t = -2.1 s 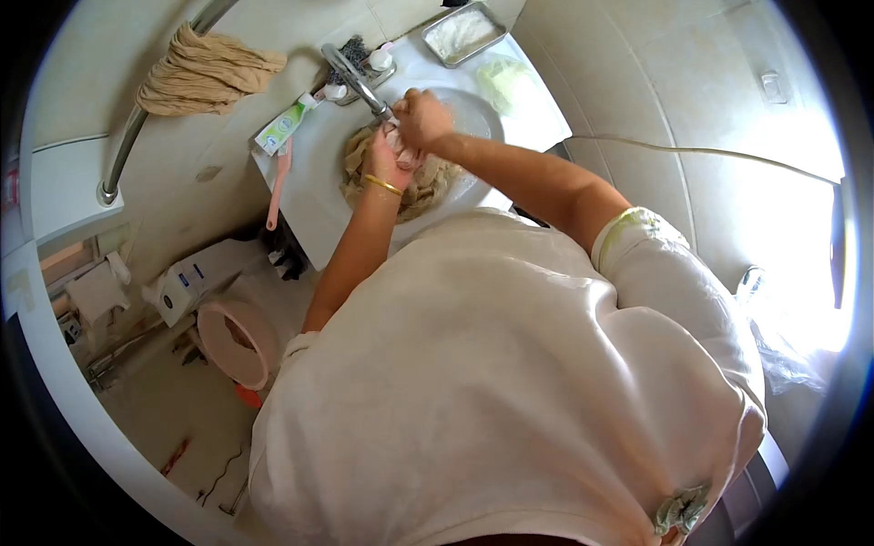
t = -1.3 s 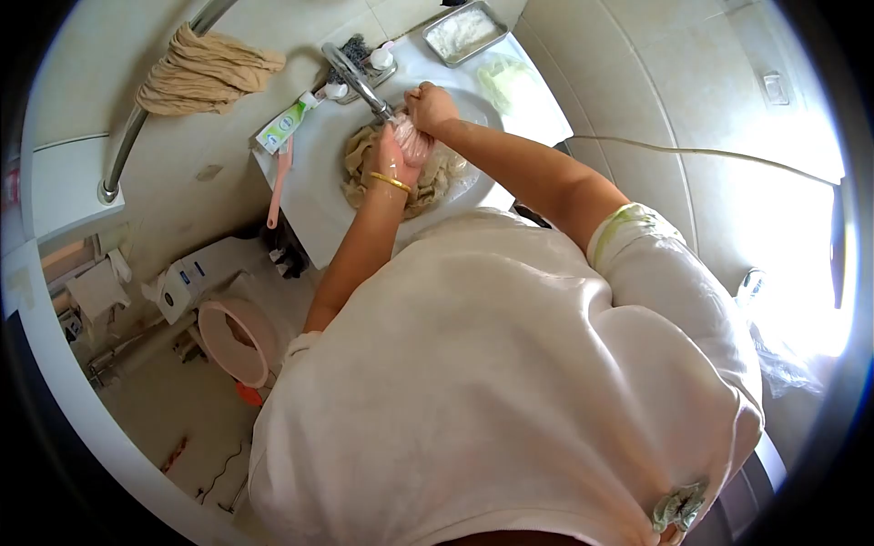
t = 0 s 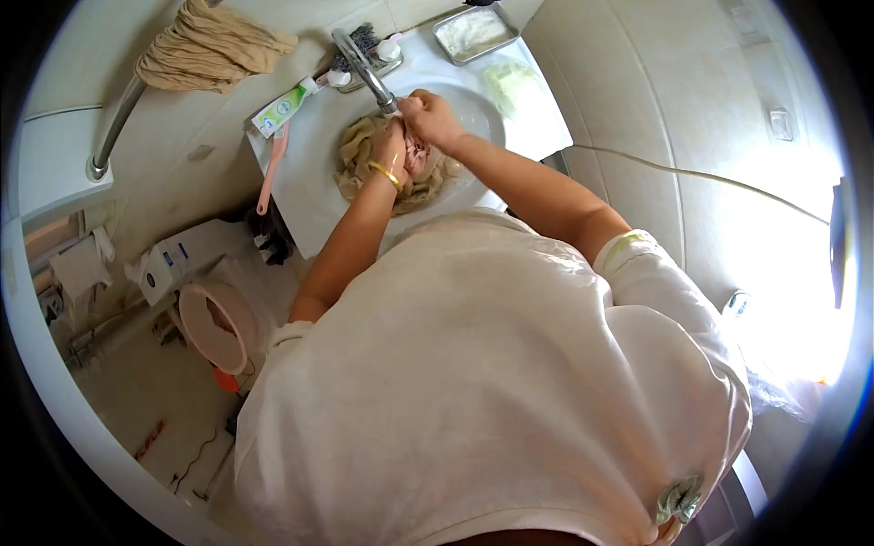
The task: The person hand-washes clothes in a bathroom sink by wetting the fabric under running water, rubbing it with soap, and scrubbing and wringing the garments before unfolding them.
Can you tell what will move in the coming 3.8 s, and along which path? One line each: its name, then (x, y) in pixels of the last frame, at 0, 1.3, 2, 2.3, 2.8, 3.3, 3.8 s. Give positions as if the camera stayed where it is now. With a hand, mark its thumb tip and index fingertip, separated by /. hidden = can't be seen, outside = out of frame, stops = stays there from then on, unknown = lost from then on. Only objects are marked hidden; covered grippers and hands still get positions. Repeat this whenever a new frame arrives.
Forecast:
pink garment: (415, 150) (406, 136) (426, 120) (428, 128) (417, 141) (371, 122) (398, 144)
left hand: (400, 115)/(408, 123) (388, 110)/(416, 109) (378, 122)/(403, 115) (386, 112)/(415, 104) (392, 115)/(417, 112) (346, 104)/(360, 104) (348, 121)/(363, 108)
right hand: (401, 104)/(403, 110) (403, 101)/(414, 104) (445, 64)/(440, 77) (430, 75)/(426, 90) (405, 88)/(413, 94) (374, 133)/(386, 119) (426, 114)/(402, 138)

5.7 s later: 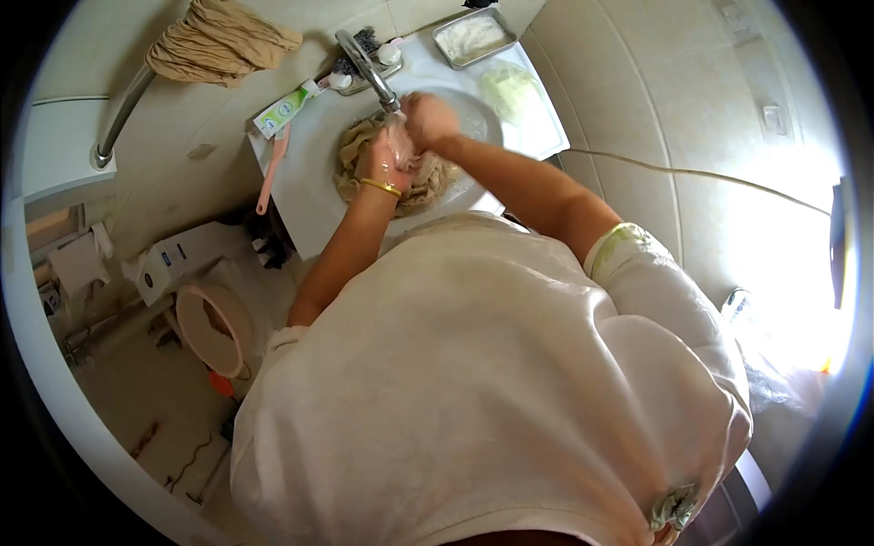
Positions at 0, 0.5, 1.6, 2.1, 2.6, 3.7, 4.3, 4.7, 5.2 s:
pink garment: (400, 142) (410, 144) (375, 165) (376, 165) (369, 165) (380, 165) (389, 153) (394, 154) (386, 153)
left hand: (391, 121)/(409, 121) (385, 129)/(405, 121) (351, 150)/(367, 137) (346, 157)/(367, 145) (341, 146)/(359, 137) (355, 146)/(374, 134) (363, 133)/(382, 126) (368, 134)/(388, 125) (360, 135)/(381, 124)
right hand: (399, 118)/(406, 111) (407, 117)/(414, 114) (383, 120)/(380, 108) (392, 128)/(387, 132) (356, 147)/(354, 136) (363, 133)/(373, 127) (377, 113)/(384, 111) (374, 112)/(381, 116) (371, 110)/(376, 115)

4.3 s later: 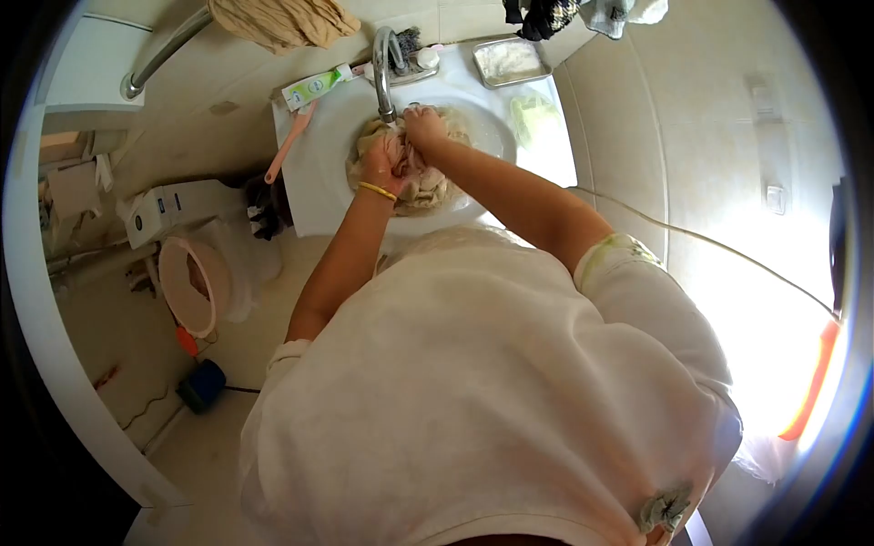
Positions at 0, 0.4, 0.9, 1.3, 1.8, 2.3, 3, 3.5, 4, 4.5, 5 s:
pink garment: (407, 153) (412, 154) (404, 152) (395, 162) (411, 145) (383, 145) (408, 144) (394, 154) (370, 147) (377, 147) (394, 147)
left hand: (387, 128)/(407, 126) (392, 130)/(413, 126) (384, 129)/(407, 124) (383, 127)/(413, 126) (410, 126)/(411, 132) (374, 127)/(389, 125) (372, 155)/(375, 137) (370, 126)/(399, 121) (358, 115)/(358, 116) (377, 134)/(376, 133) (355, 138)/(379, 131)
right hand: (405, 112)/(410, 112) (402, 110)/(407, 116) (400, 108)/(402, 113) (394, 172)/(387, 139) (419, 89)/(409, 103) (385, 142)/(393, 139) (443, 119)/(427, 108) (393, 162)/(398, 147) (364, 161)/(378, 150) (382, 136)/(389, 122) (409, 111)/(402, 119)

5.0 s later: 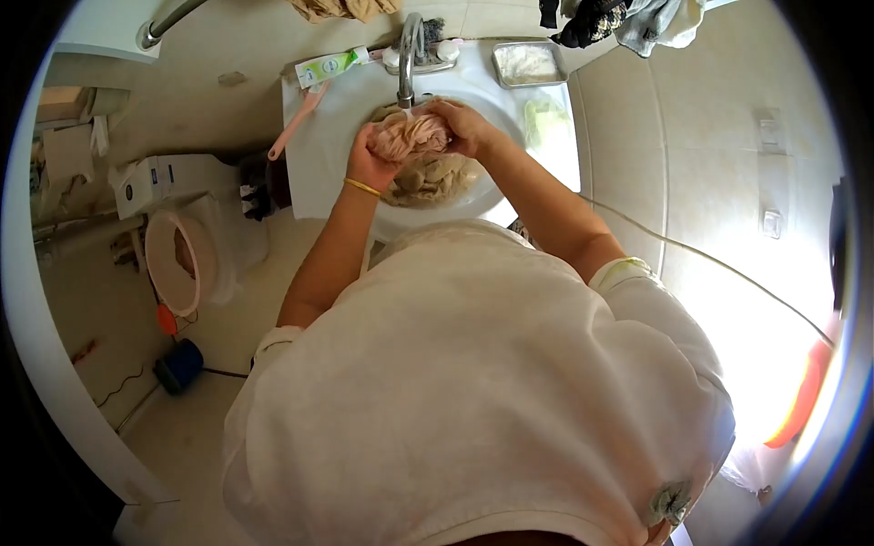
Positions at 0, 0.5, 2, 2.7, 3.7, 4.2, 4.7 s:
pink garment: (408, 135) (410, 142) (377, 142) (403, 141) (386, 131) stops
left hand: (369, 121)/(395, 117) (391, 114)/(401, 117) (393, 119)/(395, 122) (389, 119)/(396, 125) (384, 112)/(400, 113) (384, 112)/(399, 112) (407, 120)/(406, 116)
right hand: (429, 100)/(419, 108) (402, 114)/(408, 112) (382, 142)/(392, 136) (406, 118)/(414, 114) (389, 140)/(397, 126) (388, 133)/(397, 128) (389, 131)/(403, 121)

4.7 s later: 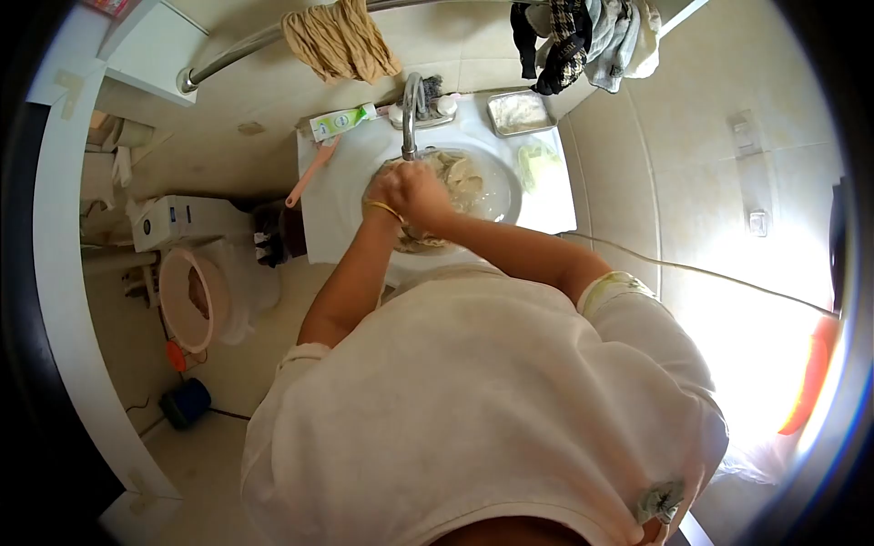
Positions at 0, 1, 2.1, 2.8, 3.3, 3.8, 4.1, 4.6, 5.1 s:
pink garment: (393, 187) (422, 176) (425, 180) (402, 184) (423, 186) (416, 192) (418, 188) (439, 180) (418, 173)
left hand: (412, 171)/(411, 167) (393, 152)/(410, 153) (402, 155)/(417, 158) (381, 163)/(396, 163) (392, 170)/(415, 165) (385, 170)/(406, 168) (396, 170)/(391, 171) (419, 208)/(399, 177) (410, 183)/(401, 151)
right hand: (396, 181)/(409, 172) (423, 65)/(431, 34) (462, 115)/(464, 97) (442, 105)/(448, 95) (431, 153)/(418, 173) (436, 219)/(431, 176) (447, 203)/(443, 161) (459, 174)/(438, 134) (464, 191)/(439, 135)

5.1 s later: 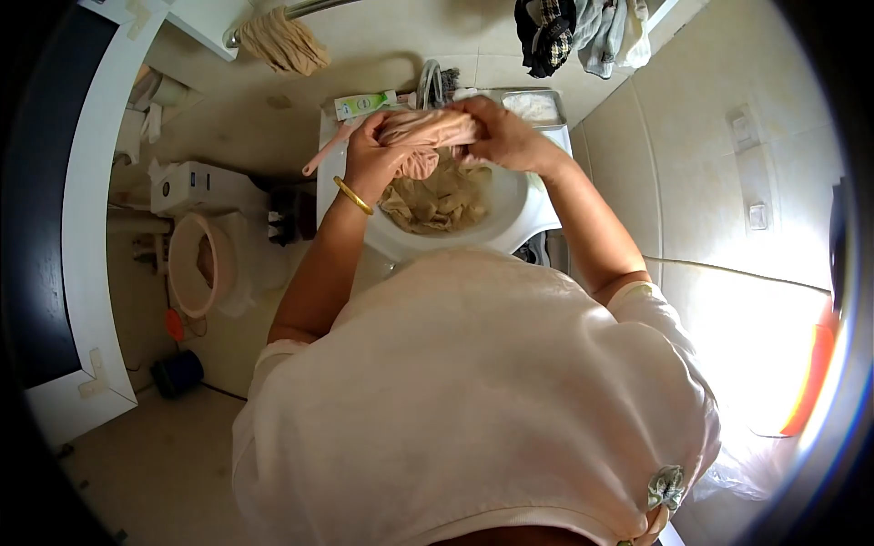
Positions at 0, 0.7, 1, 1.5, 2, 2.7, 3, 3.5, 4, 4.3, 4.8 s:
pink garment: (423, 135) (425, 114) (423, 140) (439, 159) (436, 164) (443, 167) (432, 158) (442, 174) (441, 164) (447, 177) (435, 149)
left hand: (416, 144)/(410, 116) (449, 156)/(442, 123) (434, 144)/(446, 142) (436, 144)/(470, 168) (426, 153)/(461, 163) (431, 162)/(430, 150) (434, 165)/(437, 171) (435, 158)/(465, 173) (434, 171)/(435, 154) (439, 171)/(442, 156) (441, 184)/(442, 189)
right hand: (463, 153)/(445, 104) (424, 108)/(433, 92) (447, 108)/(446, 81) (447, 148)/(437, 113) (455, 148)/(439, 130) (443, 173)/(439, 161) (469, 167)/(447, 128) (455, 143)/(443, 133) (454, 175)/(449, 172) (450, 199)/(454, 196) (460, 170)/(431, 137)

